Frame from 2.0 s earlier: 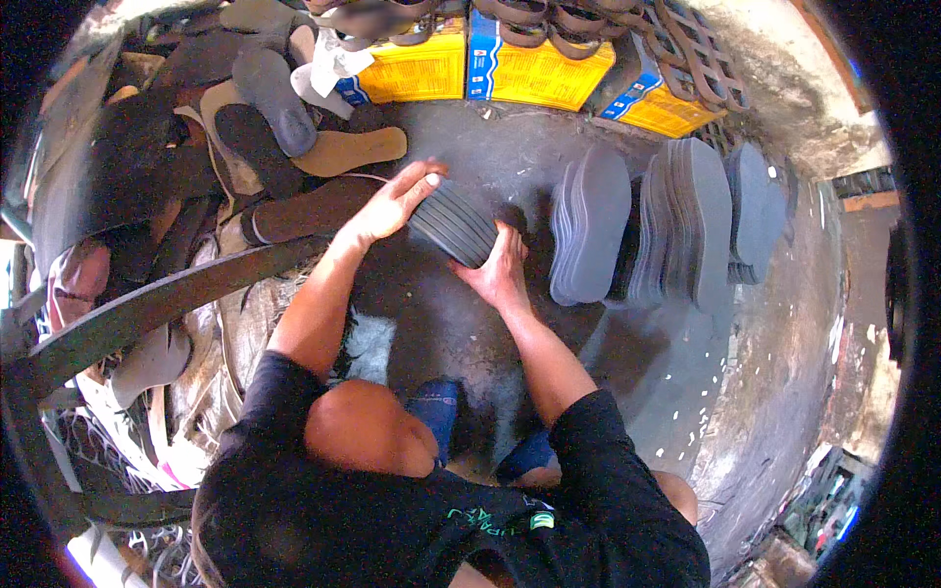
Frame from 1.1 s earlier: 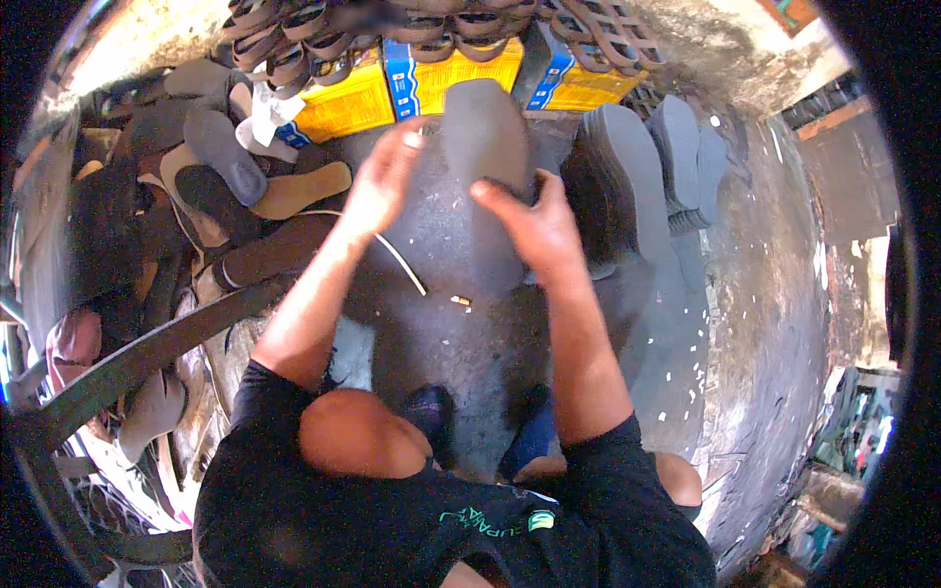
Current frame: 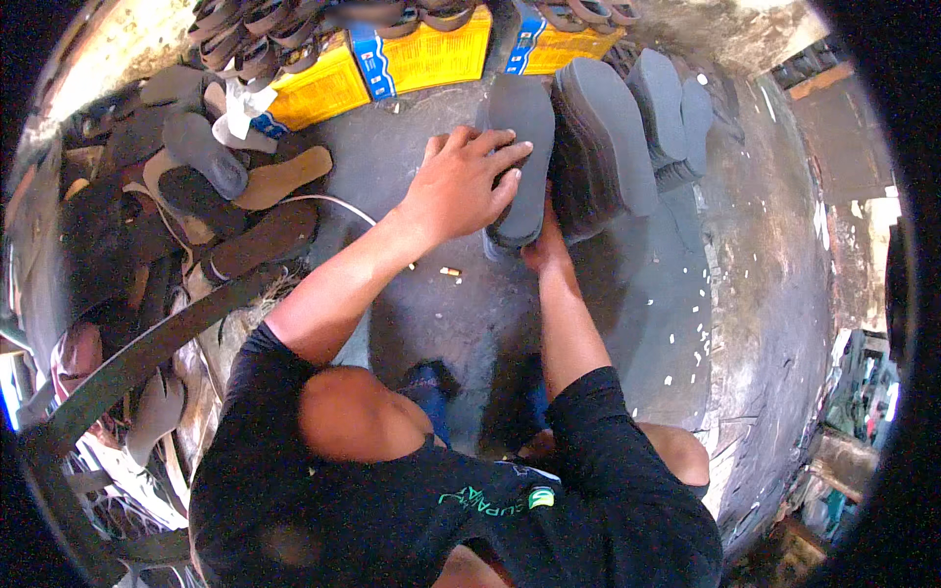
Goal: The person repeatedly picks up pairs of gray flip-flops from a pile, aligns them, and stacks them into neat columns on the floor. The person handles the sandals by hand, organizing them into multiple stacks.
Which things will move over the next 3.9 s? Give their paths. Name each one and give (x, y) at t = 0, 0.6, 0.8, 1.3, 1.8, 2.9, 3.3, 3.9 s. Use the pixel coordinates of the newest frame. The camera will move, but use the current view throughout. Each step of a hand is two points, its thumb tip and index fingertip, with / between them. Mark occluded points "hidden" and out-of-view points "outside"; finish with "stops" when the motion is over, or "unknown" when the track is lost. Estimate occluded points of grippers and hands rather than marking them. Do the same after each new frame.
stack of gray sandal soles: (515, 173) (443, 177) (398, 196) (414, 194) (414, 142) (428, 173) stops
left hand: (514, 178)/(526, 149) (389, 144)/(374, 152) (367, 187)/(332, 182) (376, 194)/(352, 182) (373, 179)/(328, 139) (384, 191)/(347, 180) (403, 212)/(347, 178) (389, 198)/(352, 178)
right hand: (543, 185)/(516, 182) (495, 192)/(504, 203) (460, 195)/(484, 197) (453, 194)/(480, 191) (462, 177)/(503, 140) (468, 183)/(507, 180) (469, 181)/(502, 185) (505, 171)/(510, 172)

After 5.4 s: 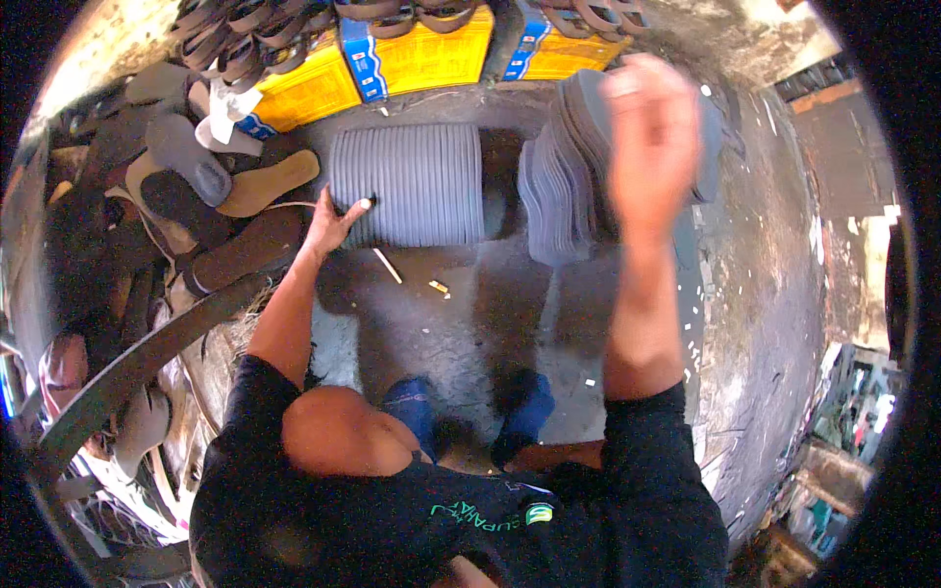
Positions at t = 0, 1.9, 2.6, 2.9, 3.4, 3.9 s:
stack of gray sandal soles: (407, 185) (502, 153) (516, 153) (512, 146) stops
stack of gray sandal soles: (570, 169) (570, 169) (605, 175) (628, 186) (656, 244) (651, 320)
left hand: (363, 206)/(335, 182) (515, 137)/(498, 103) (548, 140)/(535, 112) (621, 161)/(616, 133) (659, 224)/(647, 213) (567, 255)/(534, 265)
right hand: (603, 90)/(623, 75) (549, 292)/(560, 284) (530, 276)/(567, 252) (527, 266)/(571, 242) (556, 301)/(594, 283) (627, 362)/(651, 344)

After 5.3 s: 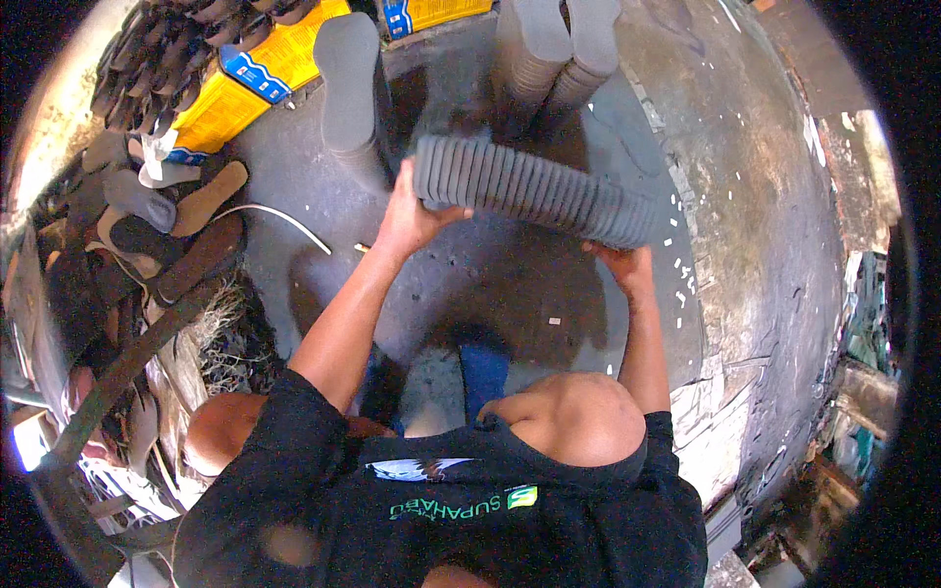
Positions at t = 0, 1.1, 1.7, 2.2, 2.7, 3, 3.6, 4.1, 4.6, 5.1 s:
stack of gray sandal soles: (354, 100) (354, 100) (354, 100) (354, 100) (354, 100) (354, 100) (354, 100) (376, 111) (381, 106) (368, 95)
stack of gray sandal soles: (532, 191) (533, 168) (522, 203) (519, 200) (474, 152) (499, 181) (430, 79) (450, 80) (452, 79) (408, 59)
left hand: (469, 210)/(428, 155) (472, 207)/(424, 153) (464, 209)/(423, 164) (455, 200)/(443, 175) (484, 139)/(468, 108) (508, 177)/(494, 139) (435, 46)/(417, 32) (332, 129)/(354, 133) (356, 128)/(379, 122) (314, 79)/(310, 82)
right hand: (584, 249)/(612, 215) (590, 231)/(622, 209) (582, 226)/(619, 218) (590, 229)/(606, 231) (505, 205)/(497, 206) (469, 260)/(475, 231) (437, 198)/(450, 145) (461, 114)/(457, 113) (455, 121)/(450, 117) (431, 59)/(471, 22)

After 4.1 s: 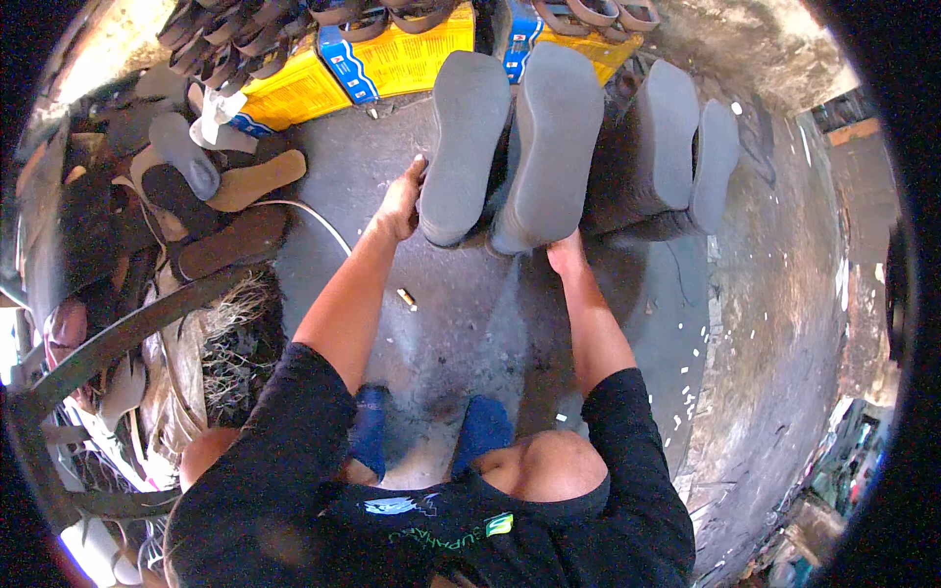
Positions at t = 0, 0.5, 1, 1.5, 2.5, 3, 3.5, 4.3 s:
left hand: (413, 157)/(432, 167) (439, 168)/(463, 167) (422, 107)/(411, 102) (428, 85)/(433, 75) (472, 97)/(435, 76) (473, 109)/(426, 82) (430, 99)/(446, 93) (441, 162)/(468, 165)
right hand: (547, 191)/(541, 184) (539, 196)/(533, 186) (572, 163)/(619, 132) (473, 163)/(534, 96) (538, 127)/(602, 115) (544, 138)/(592, 125) (582, 133)/(578, 128) (543, 186)/(519, 193)

